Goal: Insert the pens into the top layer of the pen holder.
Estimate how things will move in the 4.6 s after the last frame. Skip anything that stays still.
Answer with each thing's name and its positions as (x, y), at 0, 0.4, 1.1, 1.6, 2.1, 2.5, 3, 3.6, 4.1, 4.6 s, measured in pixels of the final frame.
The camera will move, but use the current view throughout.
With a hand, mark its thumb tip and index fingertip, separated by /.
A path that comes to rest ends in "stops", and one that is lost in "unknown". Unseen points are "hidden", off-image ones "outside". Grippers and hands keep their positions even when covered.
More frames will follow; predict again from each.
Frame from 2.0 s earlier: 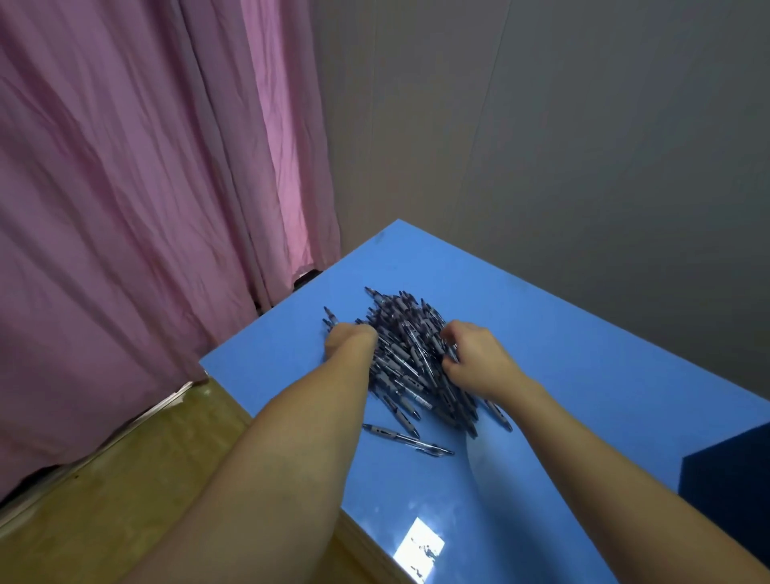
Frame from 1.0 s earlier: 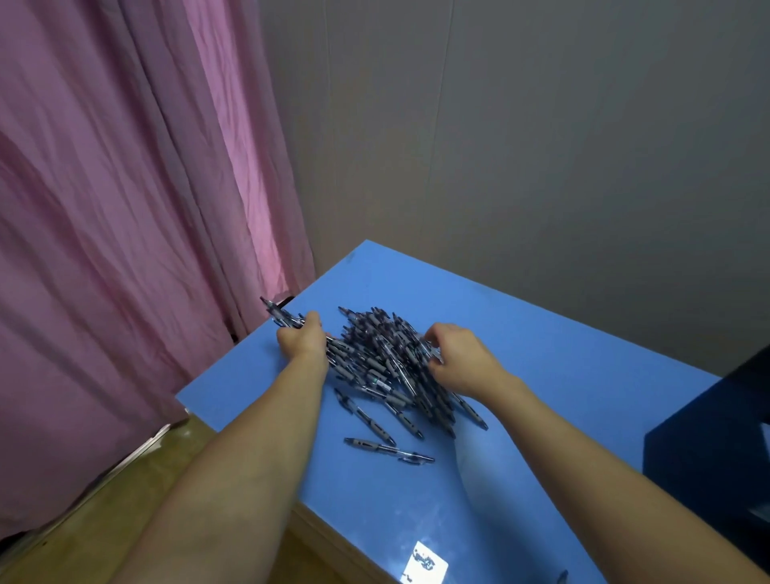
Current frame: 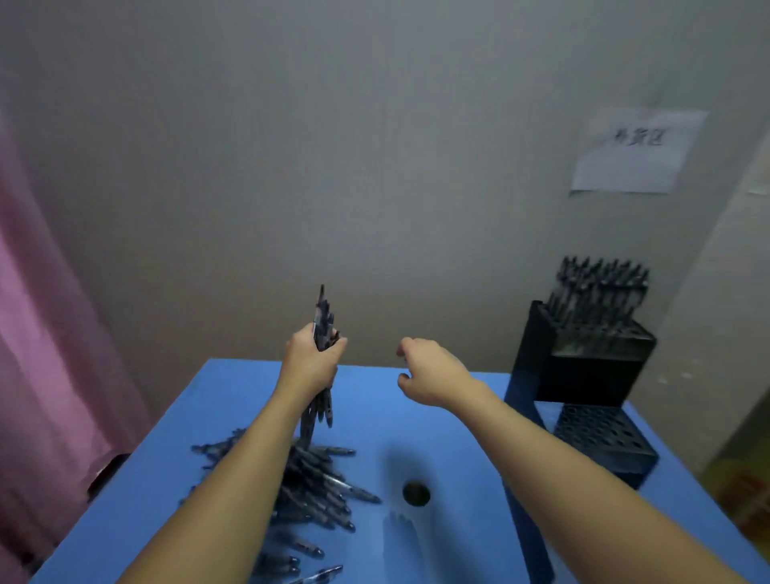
bunch of black pens: (321, 361) (462, 353) (591, 341) (589, 330) (543, 328) (527, 337) (524, 358) (588, 375) (558, 374) (525, 367)
black gel pen: hidden hidden hidden (617, 407) (643, 278) (599, 288) (578, 310) hidden hidden hidden
black gel pen: hidden hidden hidden hidden hidden hidden hidden (605, 335) (609, 321) (650, 274)
left hand: (341, 341)/(331, 346) (492, 333)/(474, 338) (613, 306)/(613, 315) (611, 296)/(611, 306) (567, 308)/(561, 314) (554, 316)/(542, 321) (554, 344)/(540, 348) (612, 370)/(617, 357) (583, 368)/(580, 362) (548, 347)/(539, 351)
right hand: (405, 372)/(405, 354) (552, 365)/(542, 348) (620, 398)/(604, 383) (601, 390)/(598, 390) (649, 273)/(648, 265) (603, 276)/(599, 278) (589, 308)/(593, 316) (625, 339)/(625, 323) (624, 312)/(621, 300) (662, 260)/(666, 255)

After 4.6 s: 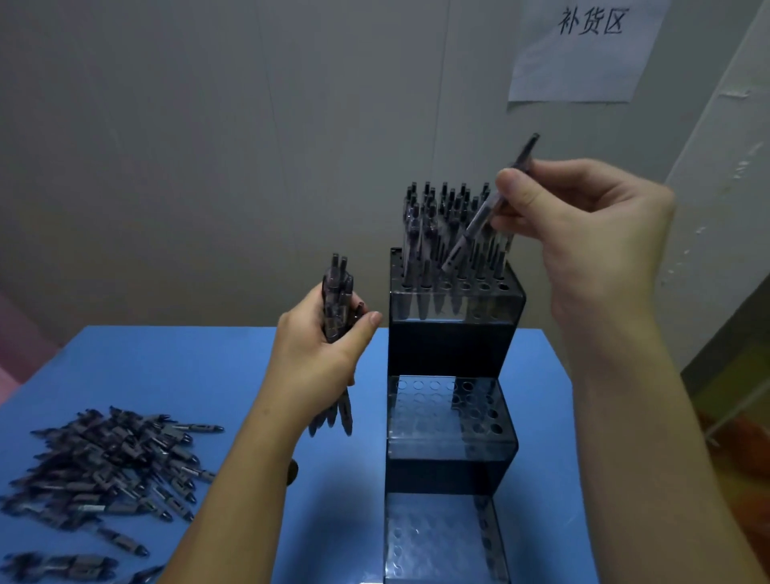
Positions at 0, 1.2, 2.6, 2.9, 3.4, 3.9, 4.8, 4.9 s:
bunch of black pens: (336, 343) (362, 344) (368, 352) (360, 346) (367, 340) (386, 346) (385, 338) (387, 339)
black gel pen: hidden hidden (488, 227) (462, 253) (467, 261) hidden hidden hidden
black gel pen: hidden hidden hidden hidden hidden (411, 297) (428, 270) (431, 270)
left hand: (372, 314)/(357, 321) (403, 318)/(393, 315) (413, 320)/(405, 299) (406, 314)/(395, 290) (412, 310)/(404, 281) (438, 319)/(440, 271) stops
right hand: (502, 180)/(514, 173) (404, 270)/(418, 274) (479, 172)/(502, 185) (456, 208)/(482, 239) (463, 252)/(486, 275) (405, 269)/(411, 276) (453, 228)/(436, 245) (453, 235)/(435, 247)

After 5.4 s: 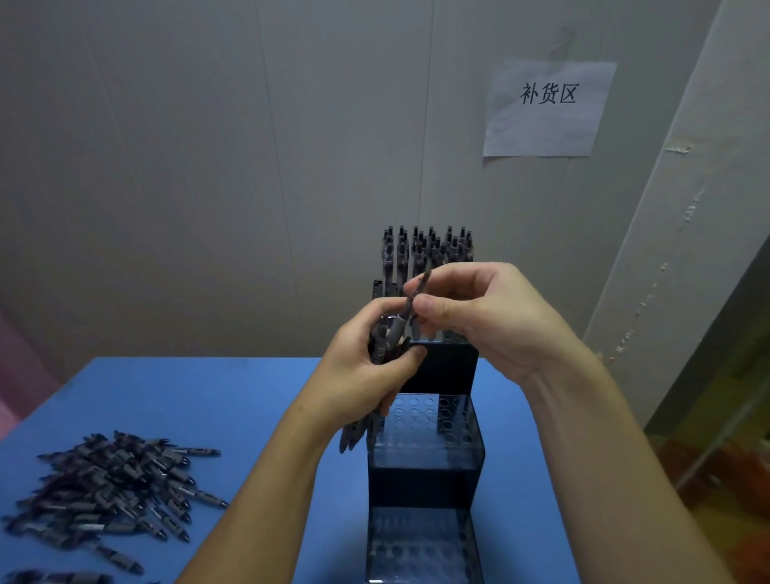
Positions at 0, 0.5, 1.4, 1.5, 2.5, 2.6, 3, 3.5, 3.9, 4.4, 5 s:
bunch of black pens: (377, 367) (369, 370) (362, 351) (362, 351) (313, 342) (321, 347) (359, 343) (364, 355) (364, 346) (359, 330) (363, 332)
black gel pen: (405, 315) (464, 254) (458, 286) (453, 286) hidden hidden hidden hidden hidden hidden hidden
black gel pen: hidden hidden hidden hidden hidden hidden (423, 315) (494, 258) (476, 280) (467, 297) hidden
left hand: (418, 347)/(420, 312) (405, 337)/(408, 307) (392, 312)/(394, 284) (393, 309)/(394, 282) (298, 253)/(341, 316) (316, 267)/(350, 325) (387, 276)/(377, 306) (396, 314)/(379, 326) (389, 315)/(376, 322) (390, 297)/(377, 302) (407, 306)/(397, 314)
right hand: (415, 309)/(410, 296) (484, 238)/(479, 237) (470, 258)/(475, 279) (461, 274)/(471, 292) (331, 304)/(338, 295) (333, 308)/(339, 301) (445, 259)/(453, 267) (501, 221)/(511, 218) (476, 253)/(487, 280) (470, 290)/(492, 305) (383, 285)/(394, 285)

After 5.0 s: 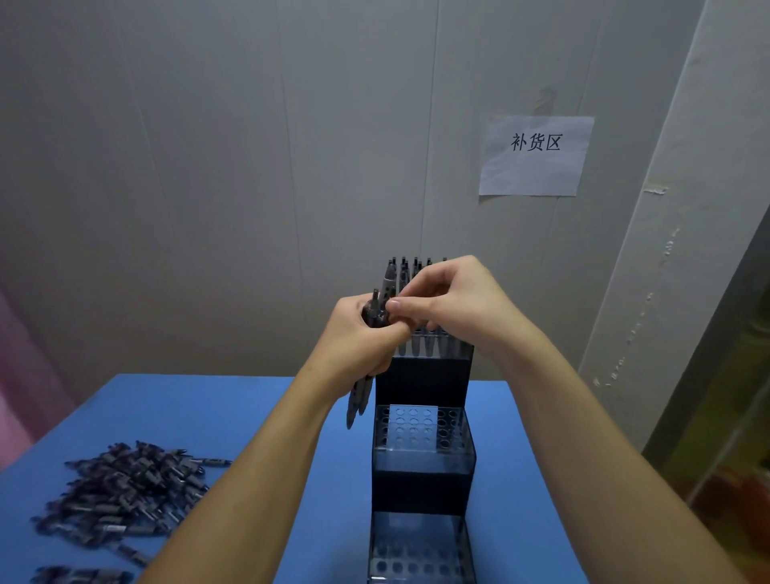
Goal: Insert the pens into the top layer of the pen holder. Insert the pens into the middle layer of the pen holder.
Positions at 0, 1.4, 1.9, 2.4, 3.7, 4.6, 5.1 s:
bunch of black pens: (371, 343) (369, 350) (340, 349) (325, 358) (341, 371) (353, 381) (343, 420)
black gel pen: hidden (391, 296) (438, 253) (402, 351) (387, 397) stops
black gel pen: hidden hidden hidden hidden hidden (380, 336) (432, 364)
left hand: (407, 323)/(399, 329) (409, 310)/(402, 322) (368, 311)/(352, 324) (349, 323)/(334, 336) (362, 354)/(359, 351) (367, 368)/(361, 384) (368, 410)/(350, 420)
right hand: (387, 304)/(396, 305) (383, 290)/(398, 292) (436, 238)/(439, 244) (407, 330)/(408, 337) (331, 333)/(345, 336) (400, 315)/(397, 312) (445, 352)/(445, 360)

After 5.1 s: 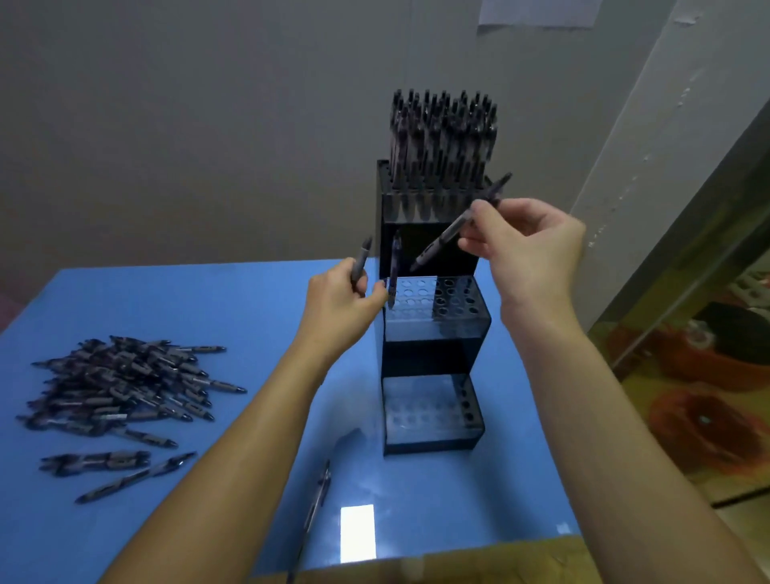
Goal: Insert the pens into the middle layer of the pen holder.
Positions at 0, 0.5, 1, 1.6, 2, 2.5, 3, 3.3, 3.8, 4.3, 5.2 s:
black gel pen: (460, 223) (432, 247) (407, 267) stops
black gel pen: hidden hidden hidden hidden (366, 267) (383, 234) (386, 204) (431, 160) (442, 219) (433, 252) hidden
black gel pen: hidden hidden hidden hidden hidden hidden hidden (339, 318) (332, 307) (332, 304) (340, 272)
left hand: (377, 283)/(359, 295) (365, 276)/(355, 287) (358, 269)/(347, 278) (364, 274)/(358, 276) (383, 272)/(375, 272) (385, 267)/(379, 268) (396, 258)/(400, 243) (364, 272)/(367, 263) (345, 264)/(349, 254) (344, 261)/(350, 251) (347, 219)/(350, 210)
right hand: (476, 208)/(477, 216) (442, 227)/(441, 235) (410, 252)/(417, 279) (408, 257)/(419, 276) (375, 247)/(379, 234) (400, 208)/(406, 196) (373, 251)/(377, 238) (415, 226)/(430, 215) (458, 201)/(470, 191) (437, 222)/(444, 220) (371, 268)/(388, 276)

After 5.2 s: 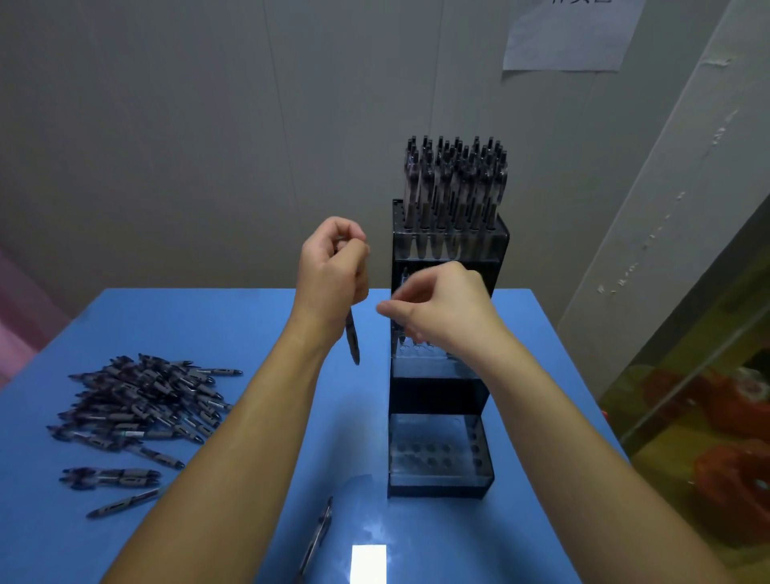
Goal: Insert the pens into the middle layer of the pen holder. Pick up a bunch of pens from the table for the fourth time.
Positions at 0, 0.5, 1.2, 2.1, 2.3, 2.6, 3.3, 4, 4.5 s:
black gel pen: (348, 307) (373, 299) (480, 278) (451, 301) (454, 302) (454, 302) (449, 304) stops
left hand: (357, 257)/(359, 248) (374, 229)/(397, 228) (330, 326)/(332, 330) (329, 336)/(331, 340) (327, 336)/(329, 340) (325, 335)/(327, 338) (324, 337)/(326, 339) (306, 330)/(307, 334) (175, 363)/(174, 366)
right hand: (379, 305)/(395, 313) (373, 304)/(377, 302) (490, 268)/(479, 269) (462, 297)/(447, 294) (467, 297)/(455, 294) (468, 297)/(454, 292) (462, 309)/(458, 319) (424, 288)/(446, 307) (285, 348)/(290, 346)

